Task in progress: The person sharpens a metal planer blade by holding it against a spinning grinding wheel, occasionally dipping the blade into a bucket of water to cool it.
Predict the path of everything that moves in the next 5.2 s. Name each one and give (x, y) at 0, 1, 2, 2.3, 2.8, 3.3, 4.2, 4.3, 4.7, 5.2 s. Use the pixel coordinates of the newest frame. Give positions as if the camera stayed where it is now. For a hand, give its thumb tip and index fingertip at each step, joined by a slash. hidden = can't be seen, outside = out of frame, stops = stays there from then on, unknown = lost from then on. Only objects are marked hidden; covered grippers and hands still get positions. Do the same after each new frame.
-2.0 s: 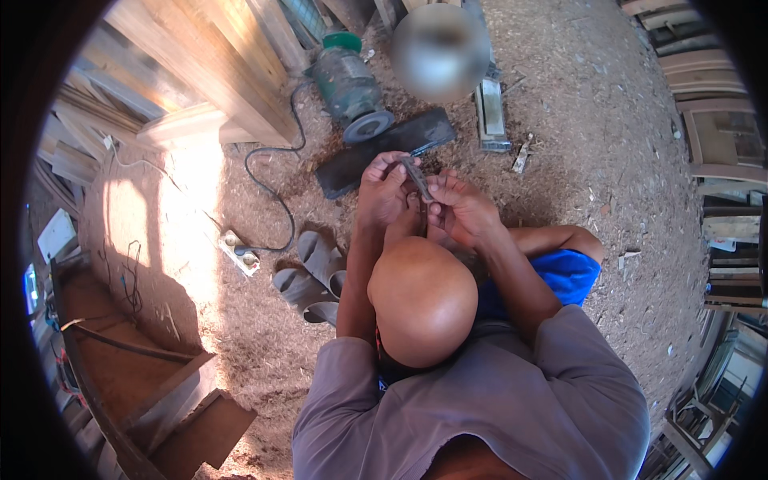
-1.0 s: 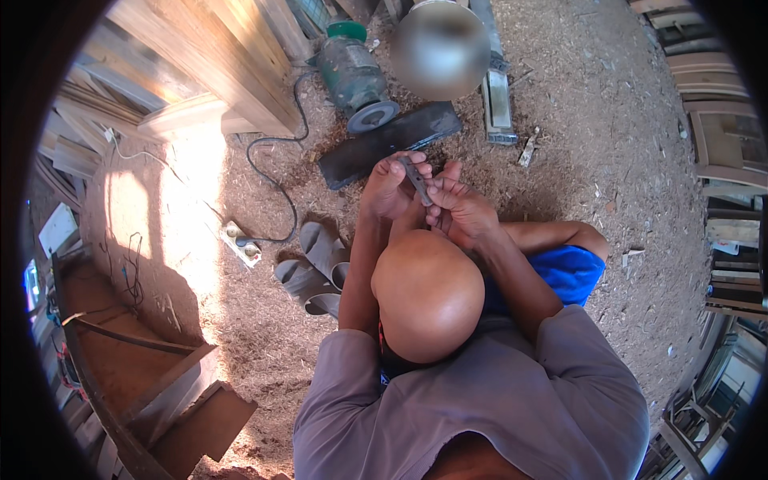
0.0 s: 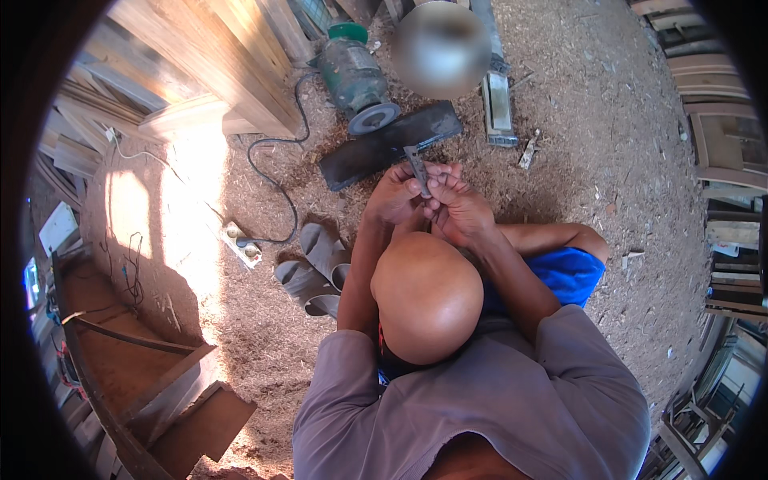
slotted metal planer blade: (419, 172) (413, 182) (417, 175) (416, 175) (420, 168) (421, 161) (393, 139) stops
left hand: (418, 181)/(442, 169) (384, 168)/(416, 165) (406, 161)/(410, 155) (408, 162)/(413, 159) (413, 164)/(415, 167) (405, 163)/(405, 164) (377, 149)/(375, 148) (375, 148)/(374, 147) stops
right hand: (433, 181)/(429, 179) (429, 190)/(426, 189) (431, 189)/(430, 180) (426, 194)/(426, 184) (431, 180)/(432, 174) (439, 164)/(437, 161) (404, 139)/(411, 137) (403, 138)/(409, 136) (401, 136)/(407, 132) (401, 133)/(405, 131)

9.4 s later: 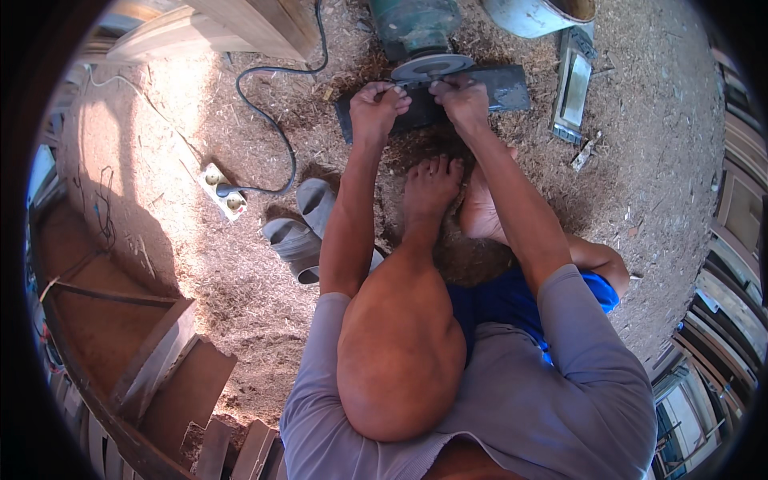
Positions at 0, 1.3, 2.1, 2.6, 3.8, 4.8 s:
slotted metal planer blade: (418, 83) (420, 83) (413, 83) (410, 83) (402, 85) (413, 83)
left hand: (398, 87)/(397, 88) (402, 86)/(401, 87) (394, 88)/(393, 88) (391, 89)/(390, 89) (382, 92)/(381, 94) (394, 88)/(393, 88)
right hand: (433, 85)/(440, 83) (437, 85)/(442, 82) (430, 84)/(433, 83) (427, 84)/(430, 83) (416, 86)/(420, 87) (429, 84)/(430, 83)

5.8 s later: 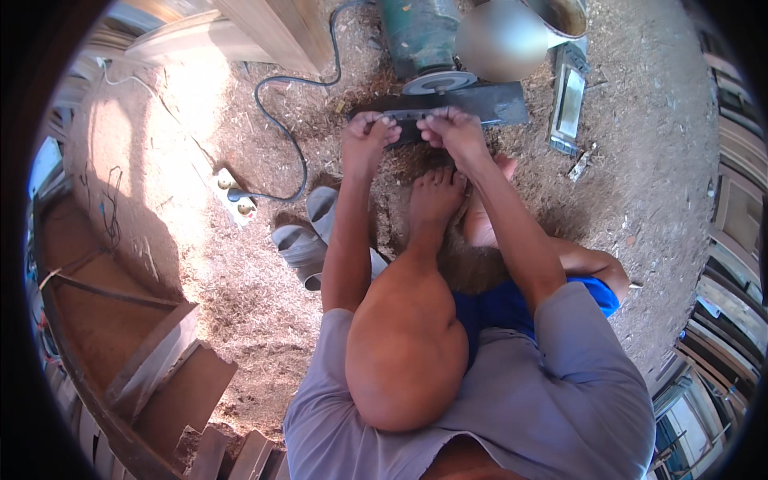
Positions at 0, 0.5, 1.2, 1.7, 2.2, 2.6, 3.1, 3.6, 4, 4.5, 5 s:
slotted metal planer blade: (408, 115) (487, 155) (537, 163) (529, 161) (515, 168) (536, 162) (525, 169) (501, 166) (491, 163) (494, 172) (499, 171)
left hand: (387, 117)/(386, 117) (481, 123)/(485, 113) (521, 147)/(521, 147) (515, 146)/(516, 147) (508, 148)/(518, 134) (517, 186)/(529, 159) (504, 159)/(523, 137) (478, 148)/(503, 128) (479, 165)/(508, 144) (486, 181)/(512, 154) (486, 169)/(510, 140)
right hand: (429, 120)/(428, 115) (496, 201)/(505, 188) (554, 200)/(557, 189) (547, 198)/(547, 188) (520, 190)/(521, 182) (537, 185)/(537, 178) (531, 190)/(527, 181) (520, 185)/(514, 172) (506, 184)/(505, 176) (506, 184)/(497, 173) (506, 186)/(503, 186)

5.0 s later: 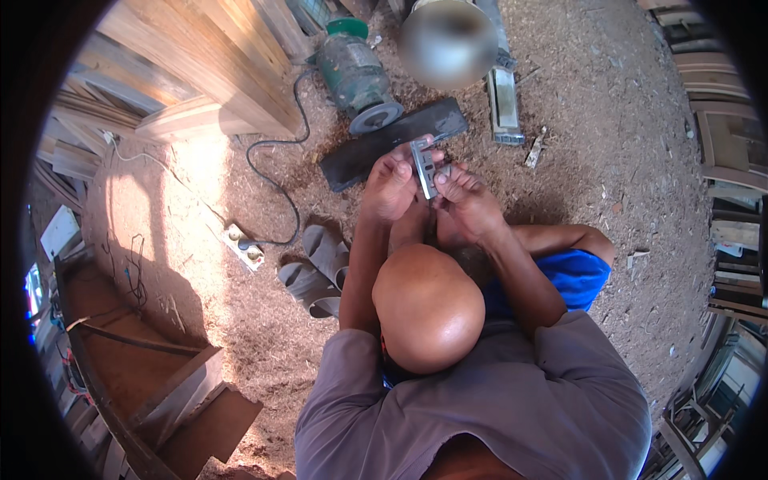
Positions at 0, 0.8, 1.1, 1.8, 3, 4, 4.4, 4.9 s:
slotted metal planer blade: (424, 169) (430, 185) (422, 190) (426, 178) (425, 172) (428, 155) (464, 85) (451, 49)
left hand: (404, 167)/(427, 142) (401, 163)/(428, 157) (399, 170)/(423, 165) (417, 187)/(444, 165) (411, 158)/(415, 153) (417, 158)/(416, 158) (415, 174)/(421, 171) (408, 200)/(415, 191)
right hand: (437, 180)/(434, 181) (439, 180)/(433, 184) (433, 186)/(429, 193) (436, 179)/(427, 178) (437, 177)/(435, 179) (443, 168)/(440, 164) (472, 75)/(464, 78) (445, 38)/(444, 38)

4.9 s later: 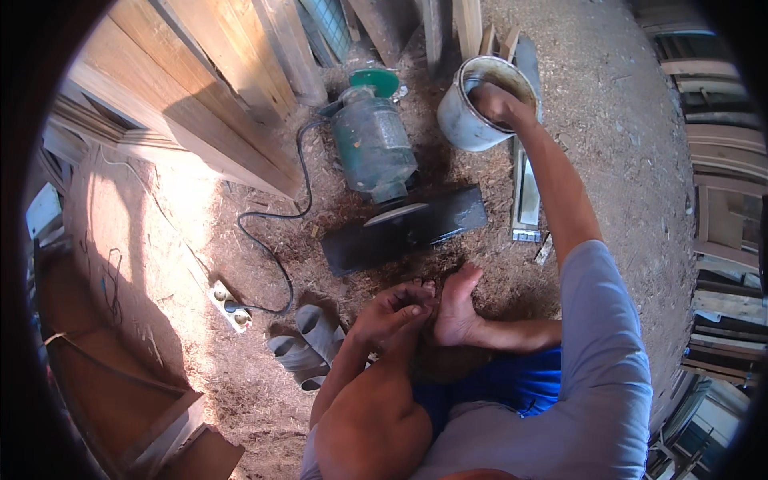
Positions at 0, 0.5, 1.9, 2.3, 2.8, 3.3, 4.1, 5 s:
slotted metal planer blade: (484, 130) (473, 89) (401, 241) (399, 235) (386, 223) (382, 219) (385, 216) (393, 215)
left hand: (415, 311)/(422, 298) (414, 314)/(421, 302) (381, 243)/(381, 246) (382, 243)/(379, 240) (369, 232)/(367, 230) (365, 226)/(364, 227) (368, 223)/(368, 222) (376, 220)/(378, 220)
right hand: (472, 102)/(469, 100) (479, 92)/(480, 88) (412, 244)/(411, 240) (416, 235)/(415, 231) (403, 223)/(404, 221) (399, 219)/(399, 217) (402, 215)/(401, 215) (410, 212)/(408, 211)

